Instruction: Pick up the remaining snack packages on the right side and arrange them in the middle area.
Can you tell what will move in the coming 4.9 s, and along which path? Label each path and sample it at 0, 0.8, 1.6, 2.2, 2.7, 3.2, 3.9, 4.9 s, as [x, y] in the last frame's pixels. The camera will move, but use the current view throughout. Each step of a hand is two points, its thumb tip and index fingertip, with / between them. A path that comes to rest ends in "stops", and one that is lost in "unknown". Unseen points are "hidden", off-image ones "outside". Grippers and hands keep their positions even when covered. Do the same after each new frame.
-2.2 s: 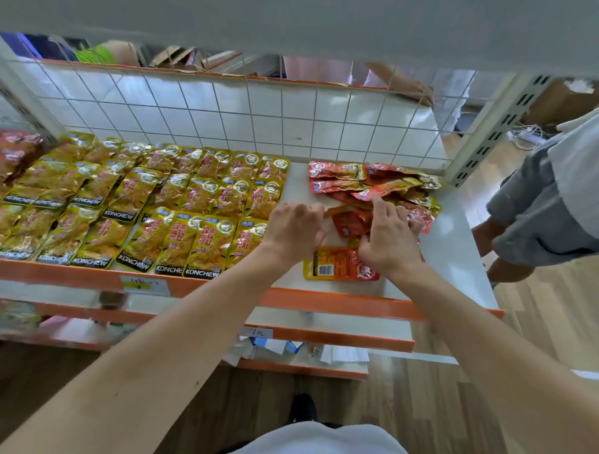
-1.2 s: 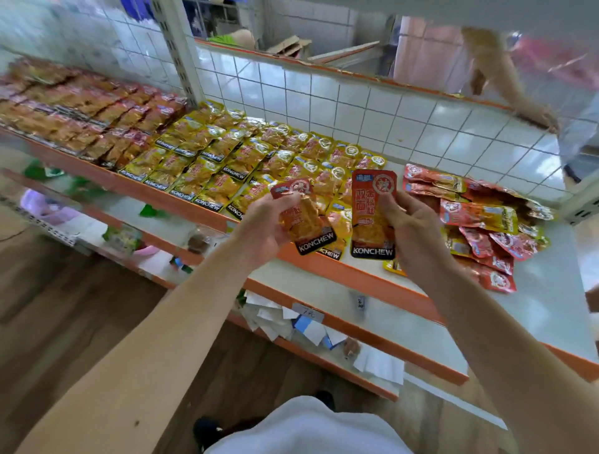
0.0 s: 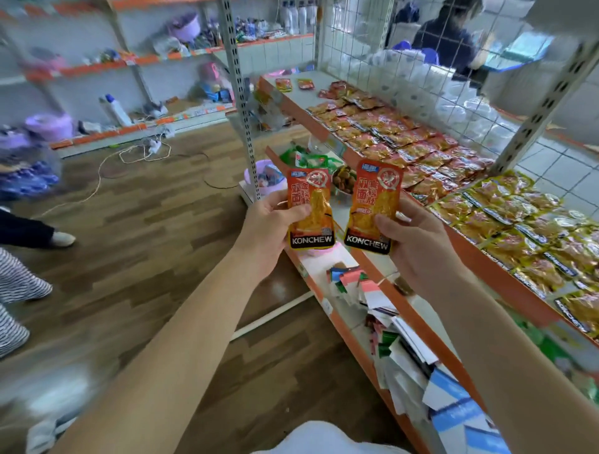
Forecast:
red KONCHEW snack packet: [310, 208] [321, 126] [330, 103] [332, 74] [322, 70] [329, 70] [372, 98] [408, 133]
red KONCHEW snack packet: [373, 206] [355, 105] [360, 79] [345, 56] [328, 58] [334, 67] [388, 98] [422, 138]
left hand: [311, 211]/[311, 197] [320, 135]/[317, 129] [329, 116]/[328, 109] [338, 94]/[339, 90] [334, 102]/[334, 95] [342, 104]/[342, 96] [382, 135]/[384, 132] [408, 169]/[413, 162]
right hand: [374, 220]/[372, 199] [357, 142]/[359, 135] [365, 120]/[365, 113] [365, 110]/[367, 106] [350, 116]/[352, 110] [354, 125]/[356, 120] [407, 153]/[409, 153] [429, 189]/[452, 190]

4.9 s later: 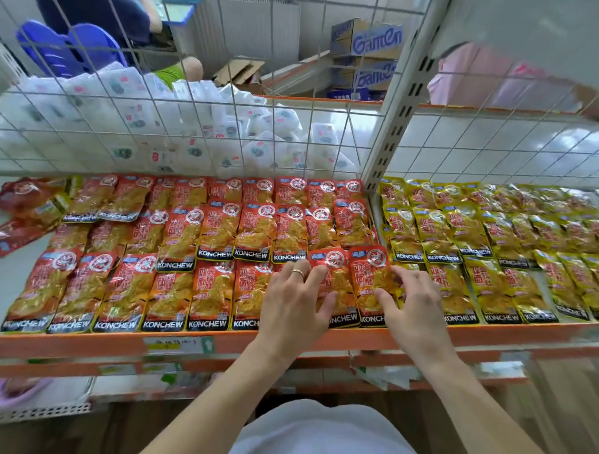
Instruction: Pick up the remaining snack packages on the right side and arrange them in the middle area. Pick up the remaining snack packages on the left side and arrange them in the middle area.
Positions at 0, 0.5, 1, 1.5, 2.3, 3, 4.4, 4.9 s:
left hand: [335, 292]/[321, 269] [354, 305]/[354, 261] [354, 282]/[338, 243] [349, 263]/[333, 225] [294, 255]/[281, 226] [285, 261]/[280, 232] [54, 280]/[52, 255] outside
right hand: [375, 291]/[391, 267] [360, 294]/[367, 254] [357, 273]/[356, 238] [345, 239]/[341, 223] [302, 258]/[304, 226] [291, 265]/[295, 235] [112, 258]/[114, 221] outside

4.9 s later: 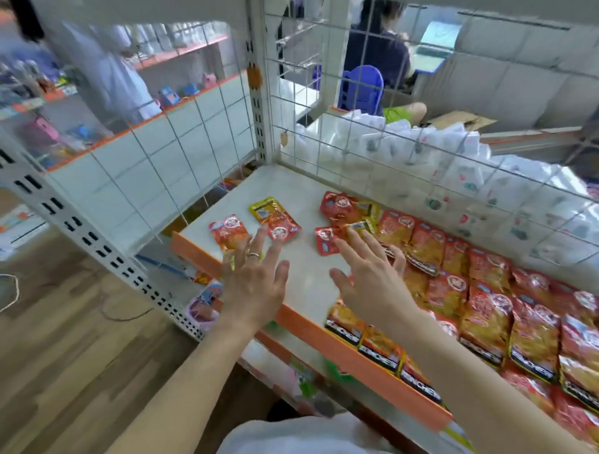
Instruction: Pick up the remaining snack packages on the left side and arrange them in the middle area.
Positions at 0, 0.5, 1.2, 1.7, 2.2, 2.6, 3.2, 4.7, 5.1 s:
red KONCHEW snack packet: [231, 235] [243, 246] [264, 222] [322, 219] [425, 263] [530, 344] outside outside outside
red KONCHEW snack packet: [343, 236] [340, 228] [320, 221] [380, 243] [500, 341] outside outside outside outside
left hand: [285, 260]/[281, 237] [217, 242]/[255, 221] [244, 214]/[250, 217] [311, 234]/[310, 214] [417, 292]/[414, 254] [521, 366]/[521, 353] outside outside [577, 440]/[566, 395]
right hand: [332, 266]/[335, 235] [322, 247]/[315, 225] [328, 235]/[314, 218] [384, 237]/[382, 226] [495, 335]/[514, 321] outside outside outside outside

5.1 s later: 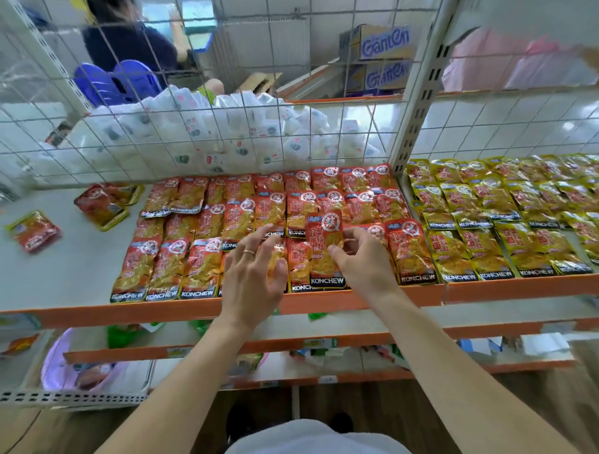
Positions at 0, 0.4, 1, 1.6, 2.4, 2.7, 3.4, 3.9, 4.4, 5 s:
red KONCHEW snack packet: [326, 249] [302, 254] [304, 258] stops
red KONCHEW snack packet: [34, 230] [34, 230] [34, 230] [34, 230] [34, 230] [34, 230] [45, 232] [50, 224] [76, 217] [241, 228]
red KONCHEW snack packet: [100, 207] [100, 207] [100, 207] [100, 207] [100, 207] [100, 207] [101, 205] [97, 206] [131, 211] [299, 230]
left hand: [280, 261]/[277, 239] [277, 261]/[280, 235] [309, 273]/[305, 244] [313, 275]/[304, 247] [275, 260]/[271, 230] [149, 242]/[141, 214] [31, 244]/[39, 209] [22, 228]/[30, 235] [40, 208]/[54, 213] [226, 228]/[229, 218]
right hand: [329, 243]/[336, 231] [301, 251]/[316, 234] [325, 267]/[332, 237] [330, 266]/[333, 237] [294, 245]/[304, 213] [182, 232]/[187, 209] [79, 221]/[94, 201] [86, 211]/[83, 204] [109, 204]/[106, 203] [289, 220]/[284, 216]

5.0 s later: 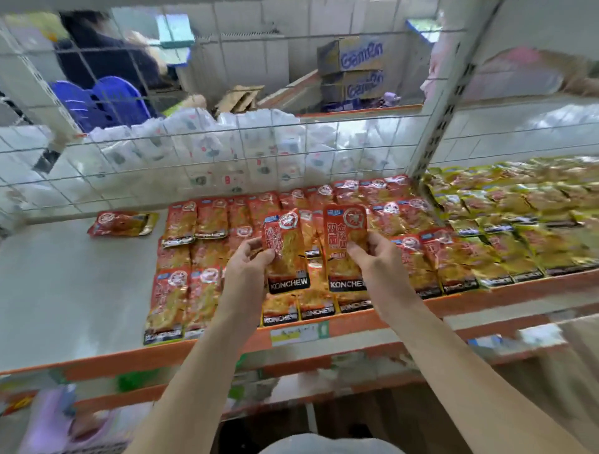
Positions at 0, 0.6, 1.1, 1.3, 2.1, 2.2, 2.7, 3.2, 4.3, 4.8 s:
red KONCHEW snack packet: [285, 251] [347, 250] [345, 236] [337, 238] [364, 216] [372, 216] [384, 206] [383, 208] [385, 201] [383, 200]
red KONCHEW snack packet: [346, 248] [401, 247] [396, 240] [392, 246] [419, 211] [423, 210] [411, 202] [409, 202] [406, 195] [409, 196]
left hand: [273, 253]/[277, 243] [343, 254]/[335, 237] [338, 234]/[332, 213] [330, 235]/[325, 216] [359, 213]/[342, 193] [369, 214]/[352, 193] [380, 203]/[368, 179] [398, 211]/[387, 193] [399, 209]/[382, 186] [394, 232]/[376, 209]
right hand: [344, 241]/[336, 236] [408, 241]/[403, 226] [403, 237]/[406, 214] [403, 246]/[406, 215] [440, 214]/[427, 191] [445, 210]/[431, 195] [431, 199]/[419, 188] [415, 218]/[403, 200] [413, 206]/[404, 188] [420, 222]/[410, 197]

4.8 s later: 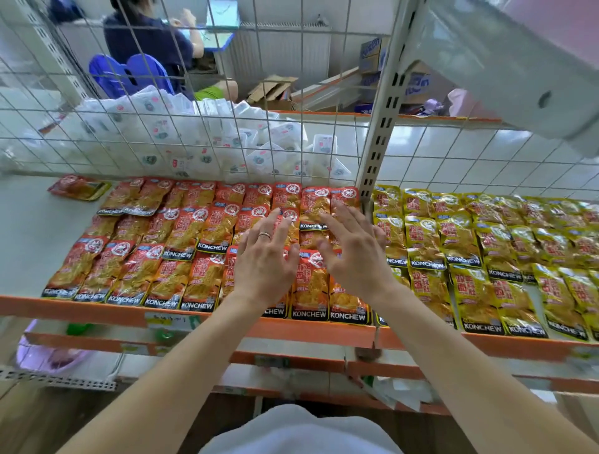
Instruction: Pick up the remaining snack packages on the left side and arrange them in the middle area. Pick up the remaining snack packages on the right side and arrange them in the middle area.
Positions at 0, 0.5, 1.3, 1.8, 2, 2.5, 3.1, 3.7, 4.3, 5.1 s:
left hand: [296, 244]/[287, 217] [315, 306]/[303, 264] [462, 421]/[439, 359] outside outside outside outside/[564, 309] [594, 337]/[558, 309] outside outside
right hand: [317, 239]/[320, 211] [340, 299]/[344, 263] [524, 406]/[521, 347] outside outside outside outside/[578, 304] outside/[593, 294] outside outside

